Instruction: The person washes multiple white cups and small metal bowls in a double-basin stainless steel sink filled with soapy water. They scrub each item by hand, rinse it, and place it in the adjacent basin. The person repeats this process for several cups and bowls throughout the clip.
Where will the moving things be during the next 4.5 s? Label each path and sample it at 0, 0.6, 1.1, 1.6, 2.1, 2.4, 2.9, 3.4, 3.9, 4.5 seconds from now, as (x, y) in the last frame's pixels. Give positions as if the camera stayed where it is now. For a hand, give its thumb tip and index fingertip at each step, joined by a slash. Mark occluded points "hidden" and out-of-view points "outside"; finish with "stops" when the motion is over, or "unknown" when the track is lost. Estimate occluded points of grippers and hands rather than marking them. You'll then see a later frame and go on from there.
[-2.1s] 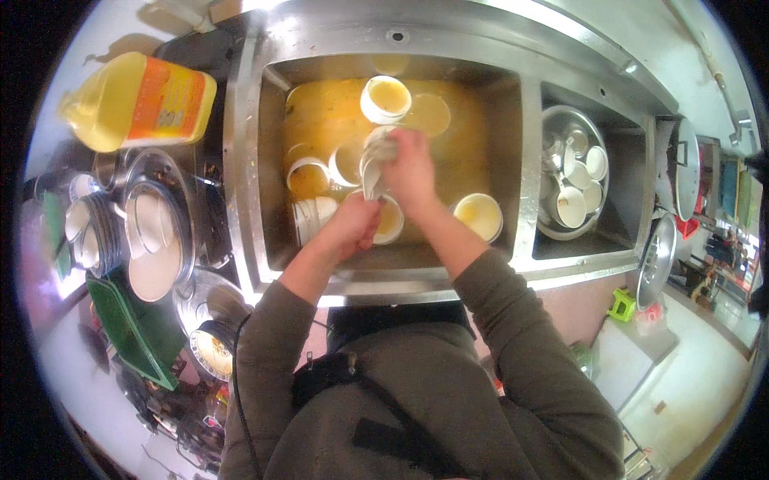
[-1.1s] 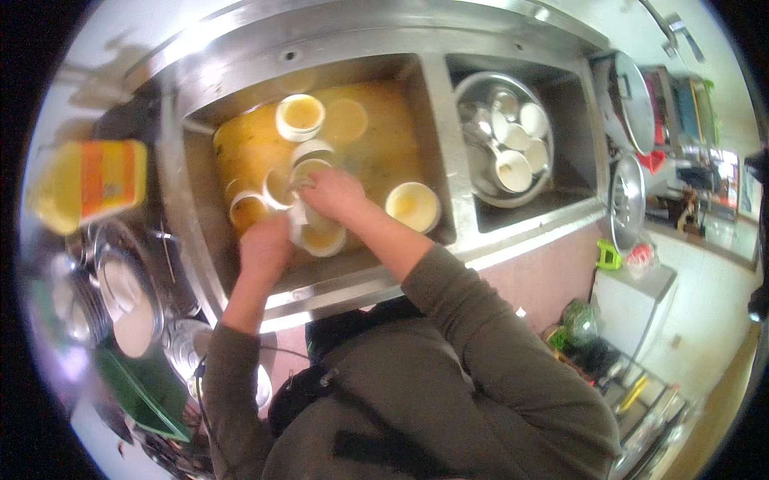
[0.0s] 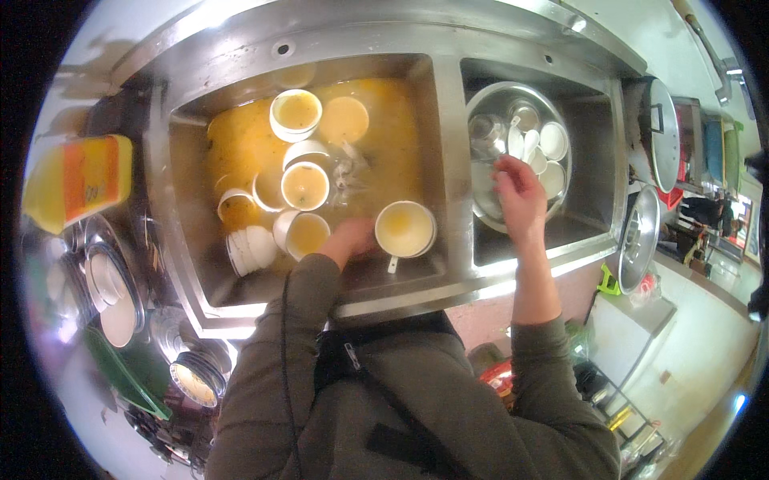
grey dishcloth: (347, 172) (347, 172) (347, 172) (347, 172) (353, 171) (362, 159) (342, 158) (315, 198) (339, 207) hidden
white bowl: (405, 228) (377, 176) (405, 180) (397, 142) stops
stack of white bowls: (407, 246) (363, 225) (371, 209) (375, 212) (374, 207) (374, 207) (374, 207) (374, 207) hidden hidden
white dark-rimmed bowl: hidden hidden hidden hidden (371, 243) (339, 244) (349, 216) (303, 220) (290, 233) (296, 197)
left hand: (378, 242)/(376, 233) (339, 186)/(358, 197) (370, 192)/(359, 195) (371, 219)/(376, 220) (364, 238)/(361, 241) (339, 234)/(332, 224) (361, 212)/(341, 198) (302, 189)/(306, 190) (293, 221)/(299, 214) (308, 199)/(313, 198)
right hand: (497, 177)/(498, 160) (394, 179)/(395, 181) (404, 193)/(396, 208) (376, 166)/(383, 146) (376, 164)/(384, 150) (380, 147)/(385, 139) (351, 173)/(358, 154) (312, 222)/(313, 196) (331, 217)/(333, 193) (314, 194)/(339, 167)

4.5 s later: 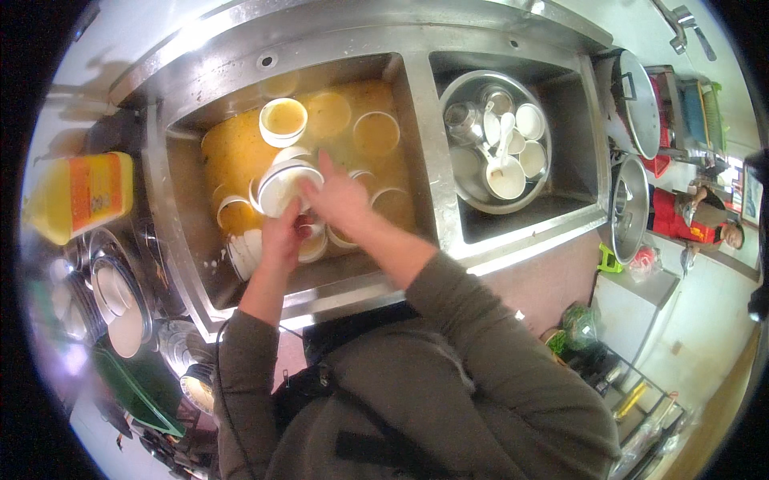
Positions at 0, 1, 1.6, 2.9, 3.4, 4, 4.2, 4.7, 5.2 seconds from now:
grey dishcloth: hidden (340, 221) (276, 213) (327, 195) (336, 197) (317, 191) (315, 213) (286, 212) (311, 175)
white dark-rimmed bowl: (290, 191) (508, 133) stops
white dark-rimmed bowl: hidden (340, 187) (275, 213) (306, 191) (508, 143) (503, 178) stops
small white bowl: hidden hidden hidden hidden hidden (274, 182) (273, 210) (305, 205) (323, 205)
left hand: (301, 198)/(306, 197) (321, 189)/(314, 174) (274, 207)/(258, 205) (306, 204)/(311, 205) (351, 181)/(352, 171) (274, 185)/(251, 171) (268, 204)/(252, 202) (291, 193)/(296, 191) (318, 211)/(321, 209)
right hand: (307, 192)/(328, 166) (362, 222)/(360, 209) (296, 212)/(293, 197) (315, 210)/(337, 179) (522, 158)/(529, 136) (345, 219)/(332, 200) (341, 218)/(333, 203) (296, 237)/(295, 223) (332, 201)/(338, 178)

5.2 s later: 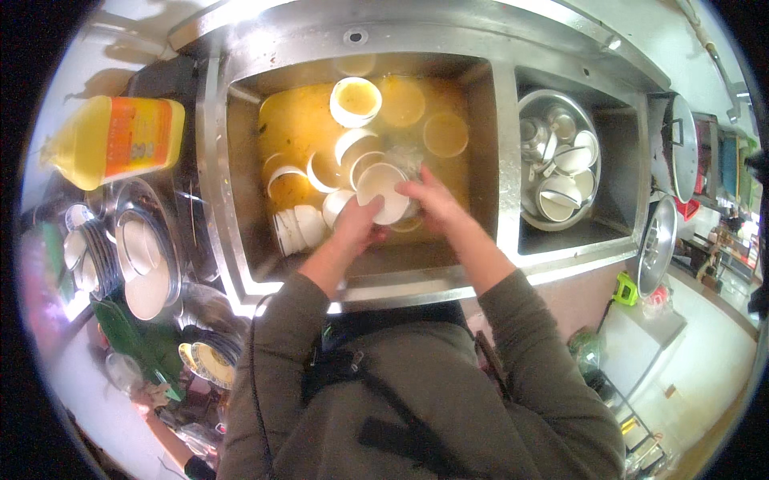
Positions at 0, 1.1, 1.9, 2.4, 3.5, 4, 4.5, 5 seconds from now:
grey dishcloth: (406, 162) (406, 162) (406, 162) (380, 168) (374, 187) (416, 196) (448, 203) (447, 190)
small white bowl: (383, 193) (602, 178) (591, 169) stops
white soup spoon: hidden hidden (439, 171) (370, 190) (377, 208) (433, 211) (563, 191) hidden
stack of white dishes: hidden hidden hidden hidden hidden hidden (288, 116) (310, 121)
left hand: (378, 198)/(379, 196) (439, 205)/(435, 199) (443, 178)/(447, 179) (368, 199)/(361, 187) (377, 217)/(378, 225) (428, 230)/(429, 236) (289, 117)/(265, 112) (296, 133)/(286, 122)
right hand: (398, 191)/(403, 168) (603, 188)/(599, 191) (479, 176)/(480, 145) (377, 205)/(376, 200) (389, 190)/(386, 174) (438, 191)/(440, 175) (561, 193)/(579, 175) (430, 200)/(441, 182)

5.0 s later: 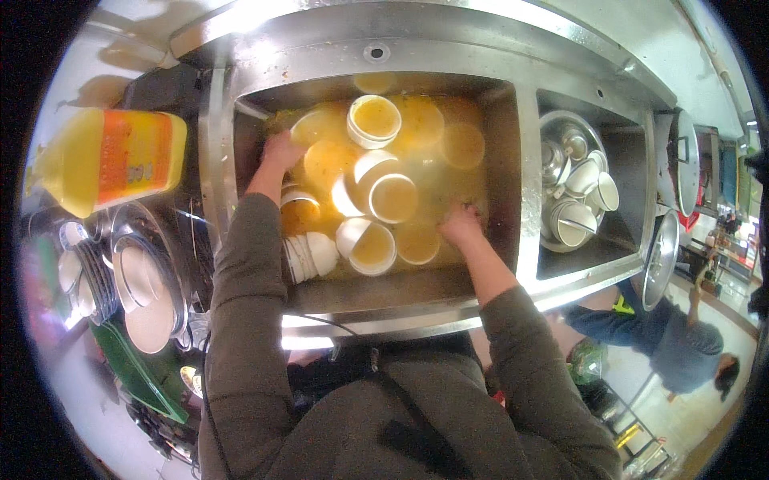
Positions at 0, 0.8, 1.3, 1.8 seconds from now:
grey dishcloth: (460, 212) (442, 177) (389, 207) (444, 190)
stack of white dishes: (317, 138) (330, 157) stops
small white cup: hidden (335, 214) (381, 216) (413, 223)
left hand: (303, 151)/(292, 139) (332, 212)/(325, 198) (379, 206)/(391, 197) (403, 218)/(402, 227)
right hand: (444, 223)/(454, 204) (436, 192)/(447, 171) (387, 225)/(394, 202) (420, 235)/(421, 202)

